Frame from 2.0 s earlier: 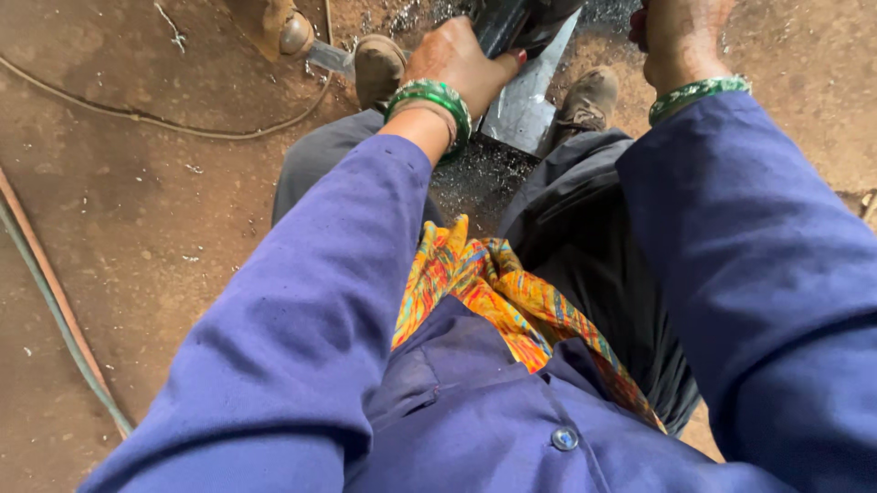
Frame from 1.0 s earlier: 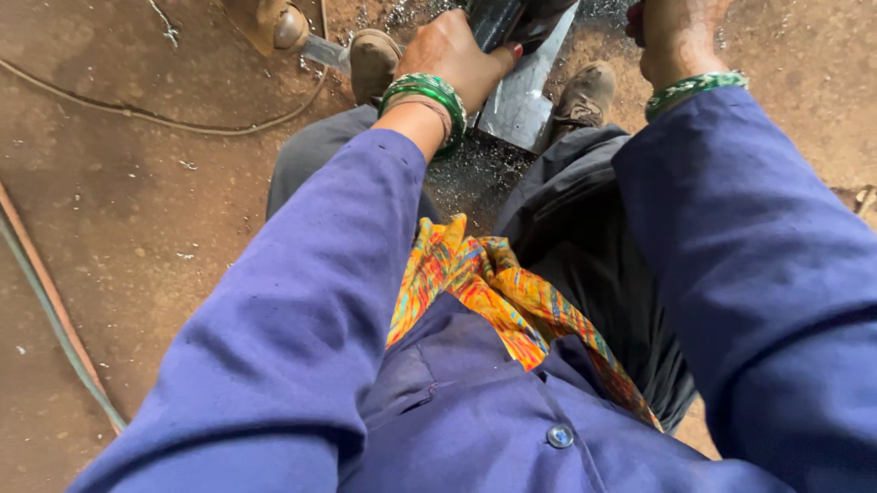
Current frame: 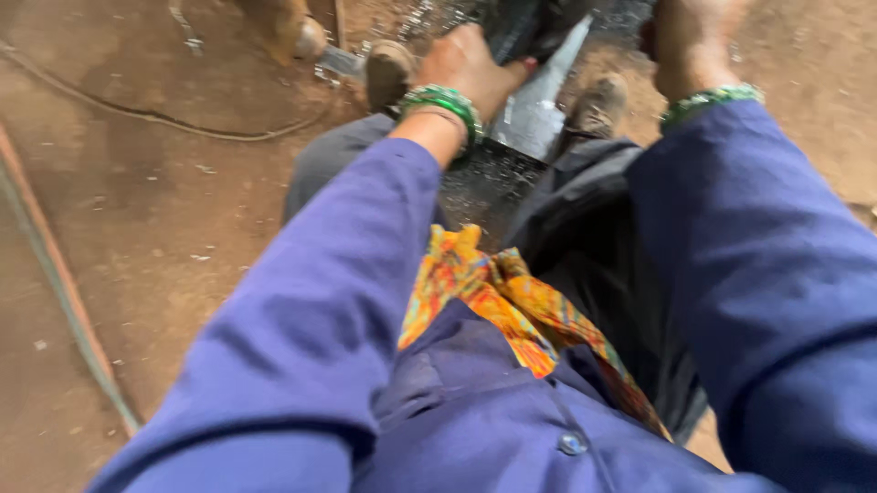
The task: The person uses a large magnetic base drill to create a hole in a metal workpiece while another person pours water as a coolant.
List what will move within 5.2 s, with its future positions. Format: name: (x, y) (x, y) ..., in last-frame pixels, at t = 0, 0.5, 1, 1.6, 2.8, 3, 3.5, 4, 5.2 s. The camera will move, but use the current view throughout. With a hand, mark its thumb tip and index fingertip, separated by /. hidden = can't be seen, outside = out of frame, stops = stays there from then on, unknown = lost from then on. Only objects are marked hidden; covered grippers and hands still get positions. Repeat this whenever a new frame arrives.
right hand: outside outside outside outside outside stops

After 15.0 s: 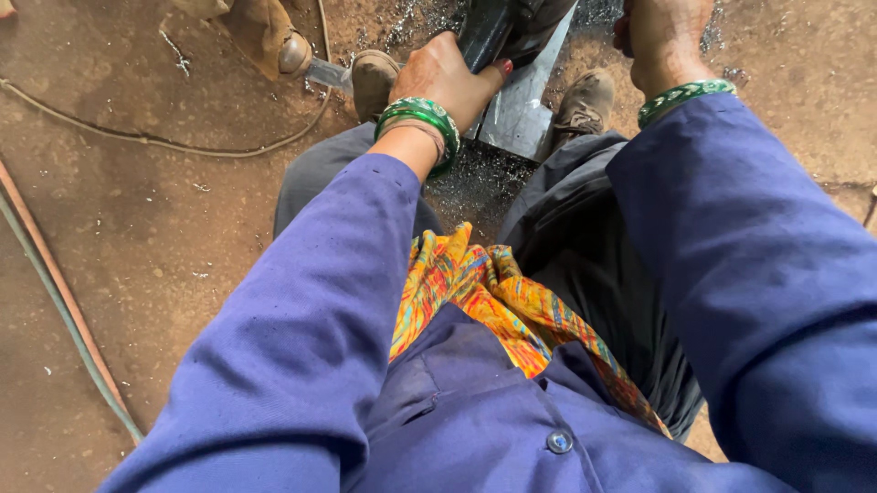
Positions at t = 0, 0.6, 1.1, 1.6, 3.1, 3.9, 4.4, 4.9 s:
left hand: (505, 69)/(458, 61) (501, 73)/(455, 57) (490, 80)/(443, 54) (474, 108)/(450, 56) (479, 133)/(486, 82) (489, 79)/(443, 59) (508, 78)/(469, 55) (508, 53)/(501, 42)
right hand: outside outside outside (434, 178)/(396, 126) (431, 187)/(389, 137) outside outside unknown

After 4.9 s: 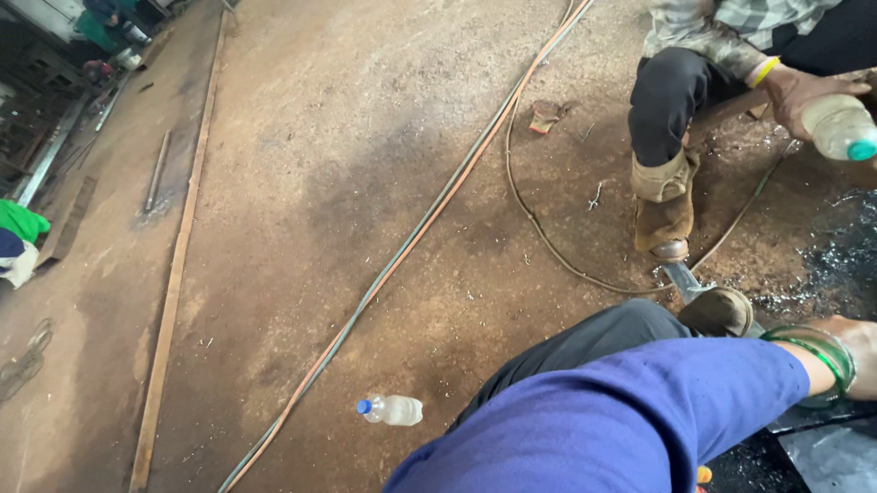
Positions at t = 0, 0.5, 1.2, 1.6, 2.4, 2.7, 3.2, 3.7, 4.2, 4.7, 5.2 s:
left hand: outside outside outside/(861, 338) outside/(854, 337) stops

